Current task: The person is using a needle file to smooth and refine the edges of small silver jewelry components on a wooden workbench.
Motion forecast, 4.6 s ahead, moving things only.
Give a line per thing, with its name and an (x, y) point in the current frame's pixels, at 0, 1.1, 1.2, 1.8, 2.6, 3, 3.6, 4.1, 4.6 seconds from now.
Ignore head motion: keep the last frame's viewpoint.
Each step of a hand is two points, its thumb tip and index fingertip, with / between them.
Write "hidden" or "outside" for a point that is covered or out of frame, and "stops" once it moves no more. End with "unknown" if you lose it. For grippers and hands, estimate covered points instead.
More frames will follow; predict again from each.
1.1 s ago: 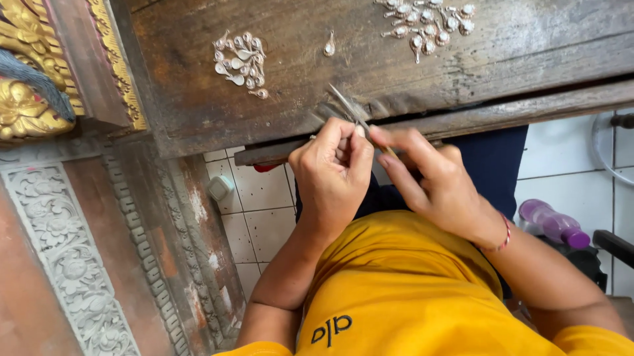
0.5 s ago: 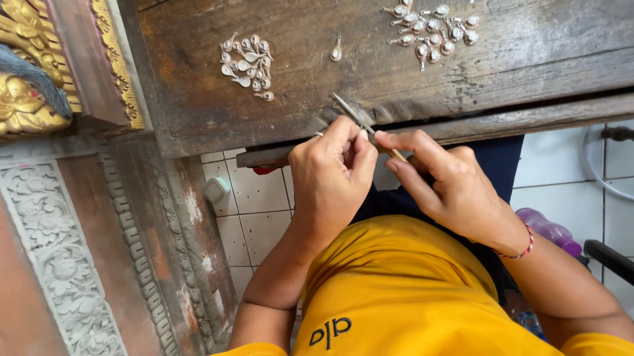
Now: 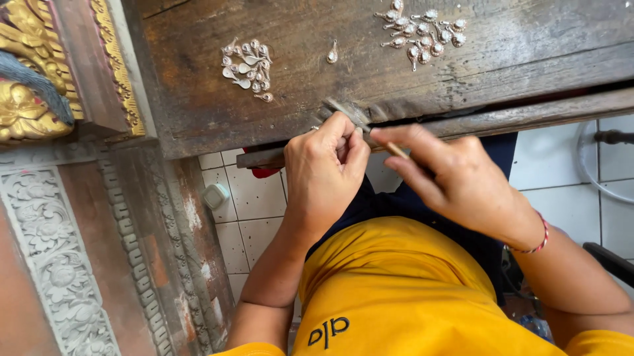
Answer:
needle file with yellow wooden handle: (394, 149) (387, 141) (393, 143) (393, 174) (382, 155) (398, 169) (401, 165) (406, 168) (395, 113)
left hand: (353, 133)/(346, 150) (351, 142)/(355, 148) (350, 138)/(354, 142) (352, 131)/(358, 136) (351, 133)/(355, 142) (349, 134)/(354, 145) (352, 131)/(357, 141) (352, 133)/(357, 141) (360, 139)/(355, 149)
right hand: (393, 159)/(379, 129) (377, 154)/(368, 123) (389, 158)/(389, 120) (399, 183)/(388, 162) (385, 167)/(373, 145) (408, 179)/(391, 157) (405, 175)/(390, 153) (412, 179)/(397, 158) (384, 135)/(377, 118)

